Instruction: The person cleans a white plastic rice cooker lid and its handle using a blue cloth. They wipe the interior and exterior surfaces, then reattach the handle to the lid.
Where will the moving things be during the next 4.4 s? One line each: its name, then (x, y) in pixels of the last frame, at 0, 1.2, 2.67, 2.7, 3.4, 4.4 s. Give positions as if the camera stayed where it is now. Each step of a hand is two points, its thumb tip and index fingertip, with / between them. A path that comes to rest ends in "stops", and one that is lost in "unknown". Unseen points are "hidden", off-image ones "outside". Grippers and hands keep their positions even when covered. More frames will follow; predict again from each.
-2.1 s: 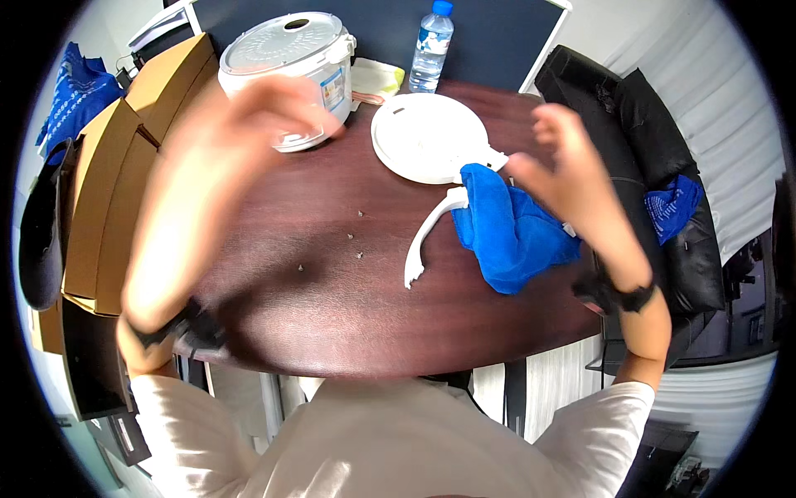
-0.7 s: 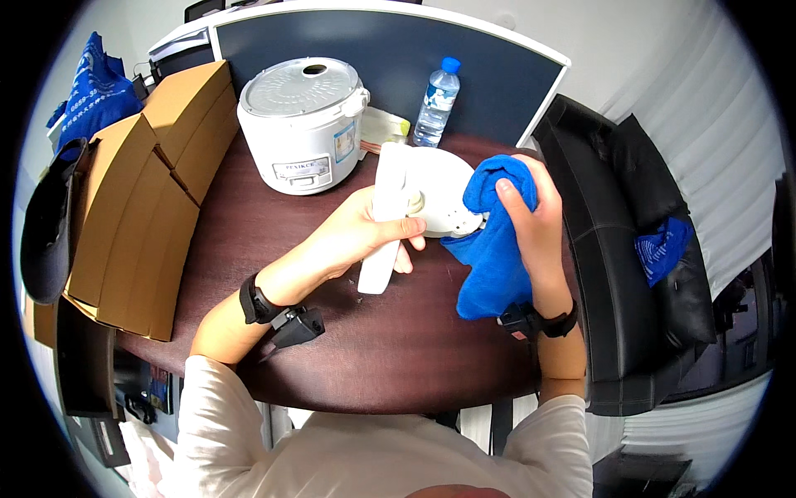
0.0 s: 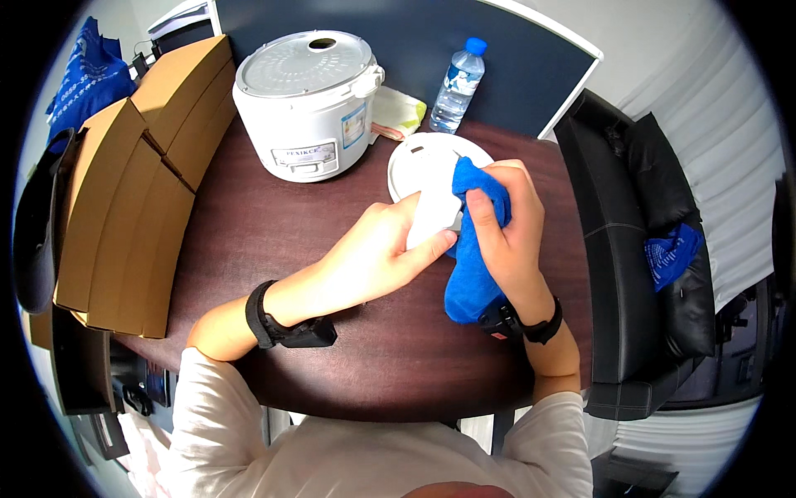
white plastic lid handle: (428, 222) (389, 195) (432, 220) (432, 221) (436, 219) (422, 223)
blue cloth: (474, 243) (465, 267) (463, 270) (463, 270) (463, 274) (474, 268)
left hand: (448, 238)/(446, 213) (399, 182)/(431, 172) (438, 230)/(433, 250) (439, 232)/(433, 251) (432, 223)/(446, 224) (412, 206)/(421, 247)
right hand: (466, 194)/(479, 173) (444, 224)/(438, 199) (441, 248)/(450, 225) (441, 248)/(452, 224) (444, 252)/(458, 227) (467, 239)/(485, 204)

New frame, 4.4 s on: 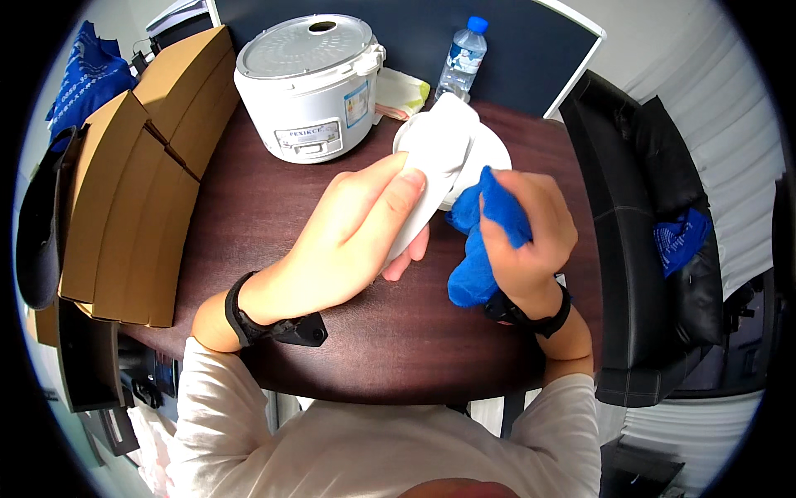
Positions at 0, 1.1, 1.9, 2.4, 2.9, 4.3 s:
white plastic lid handle: (425, 187) (445, 209) (432, 207) (438, 213) (436, 211) (431, 208)
blue cloth: (481, 239) (512, 240) (474, 249) (483, 245) (484, 240) (516, 228)
left hand: (416, 174)/(427, 218) (433, 202)/(441, 232) (435, 196)/(434, 234) (436, 206)/(433, 246) (434, 201)/(443, 226) (412, 201)/(428, 237)
right hand: (474, 211)/(491, 173) (493, 225)/(510, 179) (449, 234)/(449, 204) (463, 224)/(464, 194) (473, 226)/(468, 191) (505, 181)/(517, 146)

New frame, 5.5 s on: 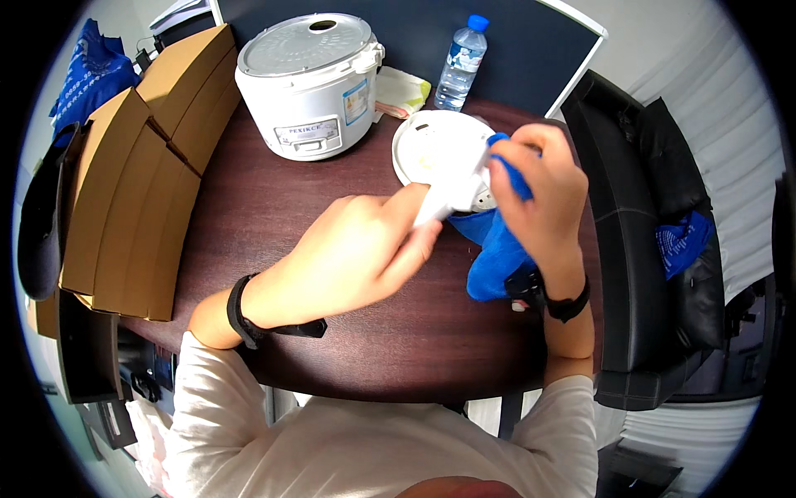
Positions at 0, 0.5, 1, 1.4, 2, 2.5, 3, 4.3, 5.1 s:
white plastic lid handle: (432, 205) (420, 190) (397, 211) (425, 218) (419, 208) (423, 203) (426, 202) (412, 219) (415, 230)
blue cloth: (498, 239) (490, 234) (477, 236) (470, 245) (461, 251) (457, 256) (456, 259) (581, 275) (549, 290)
left hand: (428, 232)/(422, 215) (423, 208)/(419, 175) (439, 211)/(426, 167) (419, 158)/(447, 164) (435, 196)/(444, 161) (449, 213)/(445, 165) (450, 221)/(446, 165) (422, 164)/(436, 173) (414, 153)/(450, 187)
right hand: (492, 164)/(497, 148) (476, 182)/(488, 161) (457, 184)/(468, 161) (449, 199)/(456, 175) (453, 212)/(461, 185) (458, 215)/(464, 191) (458, 214)/(465, 191) (658, 200)/(648, 194) (525, 233)/(550, 248)

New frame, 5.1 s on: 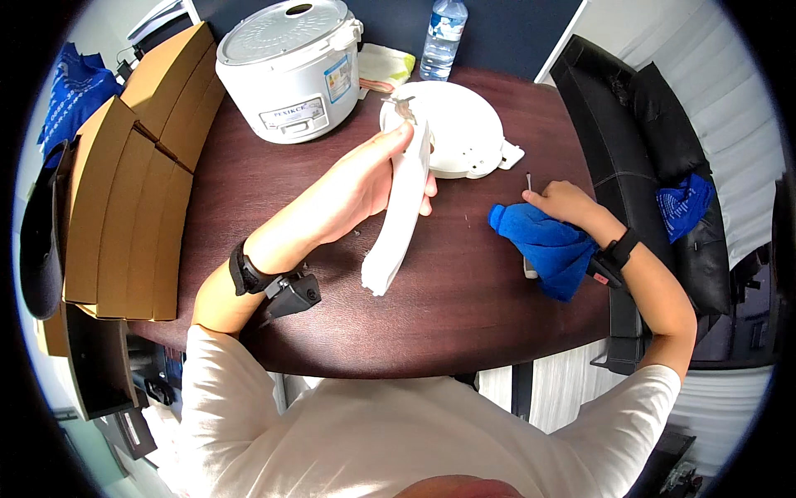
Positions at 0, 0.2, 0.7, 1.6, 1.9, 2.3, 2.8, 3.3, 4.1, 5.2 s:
white plastic lid handle: (407, 197) (408, 199) (406, 203) (407, 216) (410, 229) (407, 231) (394, 223) (412, 213) (418, 219) (417, 221)
gray and white screwdriver: (529, 243) (529, 232) (540, 164) (486, 227) (495, 228) (496, 215) (501, 219) (495, 218) (505, 214) (511, 211)
left hand: (398, 119)/(440, 152) (406, 124)/(440, 155) (411, 126)/(443, 153) (453, 189)/(459, 175) (446, 176)/(453, 185) (437, 168)/(451, 178) (455, 193)/(458, 177) (457, 230)/(459, 187) (455, 242)/(462, 201) (457, 244)/(463, 207)
right hand: (523, 198)/(549, 213) (524, 203)/(543, 211) (576, 143)/(569, 153) (505, 224)/(497, 206) (499, 228)/(494, 205) (494, 227)/(487, 199) (516, 221)/(513, 202) (532, 225)/(521, 204) (529, 221)/(529, 213) (533, 211)/(541, 213)

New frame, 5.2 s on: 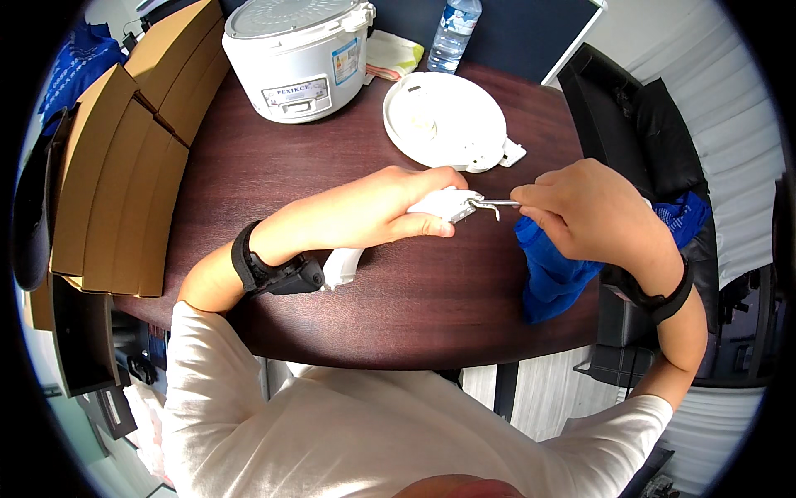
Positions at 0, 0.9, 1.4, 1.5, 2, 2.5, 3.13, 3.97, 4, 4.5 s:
white plastic lid handle: (414, 209) (400, 191) (410, 204) (410, 206) (412, 196) (376, 140) (371, 214) (417, 134) (414, 135) (403, 137)
blue cloth: (550, 274) (550, 274) (550, 274) (550, 274) (549, 263) (546, 226) (498, 230) (516, 176) (514, 176) (497, 184)
gray and white screwdriver: (516, 203) (510, 230) (427, 244) stops
left hand: (453, 236)/(461, 199) (432, 143)/(440, 123) (411, 152)/(446, 156) (411, 149)/(444, 158) (437, 197)/(437, 137) (365, 65)/(402, 76) (350, 155)/(403, 166) (416, 45)/(447, 108) (416, 46)/(445, 109) (421, 51)/(440, 97)
right hand: (533, 207)/(540, 210) (495, 198)/(485, 209) (465, 225)/(465, 205) (485, 219)/(493, 186) (505, 241)/(518, 210) (575, 184)/(575, 172) (509, 157)/(517, 139) (506, 112)/(503, 107) (505, 116)/(505, 109) (555, 159)/(540, 110)

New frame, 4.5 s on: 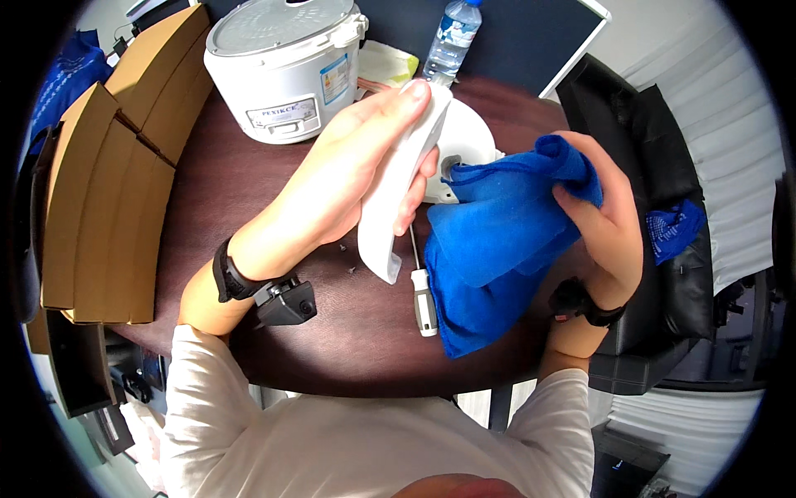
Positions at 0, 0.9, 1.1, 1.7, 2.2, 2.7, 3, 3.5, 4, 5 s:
white plastic lid handle: (396, 181) (328, 148) (337, 155) (303, 153) (300, 142) (309, 148) (317, 159) (320, 166) (320, 177) (326, 191)
blue cloth: (498, 237) (734, 264) (608, 298) (684, 331) (634, 288) (644, 285) (578, 310) (530, 283) (539, 289) (528, 281)
left hand: (417, 82)/(437, 131) (329, 35)/(388, 63) (342, 35)/(398, 69) (304, 21)/(379, 50) (287, 25)/(368, 55) (297, 22)/(380, 69) (312, 28)/(388, 68) (322, 32)/(395, 76) (319, 34)/(381, 114) (323, 31)/(433, 104)

